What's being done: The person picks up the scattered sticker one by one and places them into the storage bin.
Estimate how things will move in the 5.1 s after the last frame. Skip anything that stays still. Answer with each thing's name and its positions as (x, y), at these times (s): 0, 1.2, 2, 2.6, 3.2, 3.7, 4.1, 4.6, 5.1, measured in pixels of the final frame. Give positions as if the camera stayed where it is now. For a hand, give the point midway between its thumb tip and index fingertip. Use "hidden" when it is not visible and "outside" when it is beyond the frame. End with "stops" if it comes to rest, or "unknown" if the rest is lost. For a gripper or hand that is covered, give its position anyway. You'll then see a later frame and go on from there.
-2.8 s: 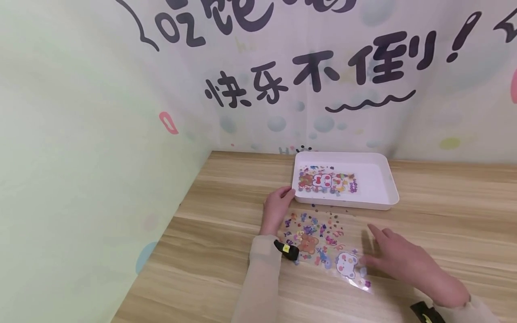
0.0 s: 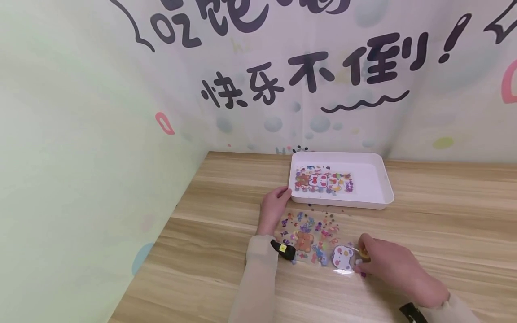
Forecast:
clear sticker sheet with brown and white bears: (328, 251) (331, 242) (350, 239) (369, 245) (385, 242) (390, 239) (386, 235) (375, 225) (358, 203)
right hand: (356, 261) (363, 234) (382, 232) (401, 233) (417, 227) (422, 221) (421, 215) (413, 208) (394, 195)

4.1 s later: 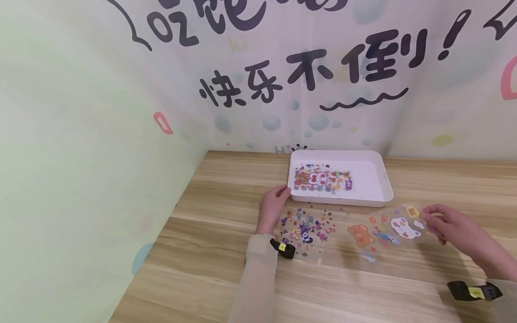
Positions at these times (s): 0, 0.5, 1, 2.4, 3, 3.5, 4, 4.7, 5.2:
clear sticker sheet with brown and white bears: (385, 233) (374, 223) (357, 202) (328, 175) (327, 176) (324, 180) stops
right hand: (421, 213) (412, 206) (393, 193) (361, 170) (359, 172) (356, 174) (354, 174) (351, 179) (353, 181)

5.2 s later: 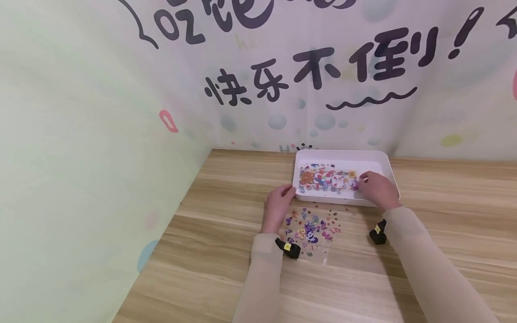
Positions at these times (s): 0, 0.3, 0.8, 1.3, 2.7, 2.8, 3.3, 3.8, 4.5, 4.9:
clear sticker sheet with small pink and purple stickers: (320, 226) (320, 226) (320, 226) (320, 226) (320, 223) (318, 223) (312, 223) (306, 223) (300, 222) (297, 221)
right hand: (359, 181) (360, 181) (360, 176) (364, 174) (354, 205) (353, 205) (348, 208) (342, 209) (333, 209) (332, 208)

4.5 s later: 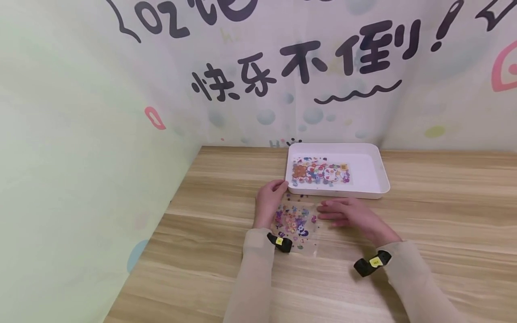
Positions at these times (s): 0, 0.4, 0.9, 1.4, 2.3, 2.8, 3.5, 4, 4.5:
clear sticker sheet with small pink and purple stickers: (290, 217) (287, 216) (285, 215) (284, 215) (287, 216) (297, 221) (317, 224) (326, 218) (329, 208)
right hand: (323, 203) (321, 202) (316, 205) (307, 208) (311, 211) (322, 213) (340, 209) (353, 202) (359, 195)

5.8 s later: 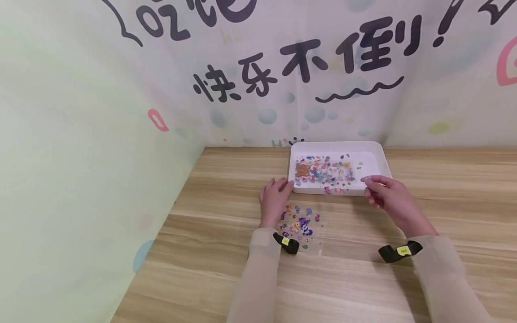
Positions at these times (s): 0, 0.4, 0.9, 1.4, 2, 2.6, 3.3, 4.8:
clear sticker sheet with small pink and purple stickers: (336, 176) (332, 169) (325, 166) (320, 162) (316, 161) (315, 161) (314, 163) (314, 169)
right hand: (362, 182) (358, 177) (351, 171) (344, 166) (339, 163) (337, 163) (335, 166) (327, 176)

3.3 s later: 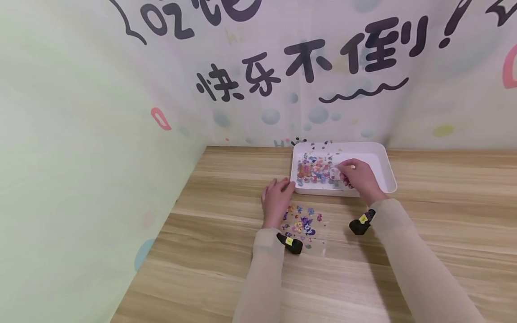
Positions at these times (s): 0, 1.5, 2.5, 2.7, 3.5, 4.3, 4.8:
right hand: (338, 166) (329, 177) (330, 181) (330, 183) (329, 183) (332, 177) (331, 170)

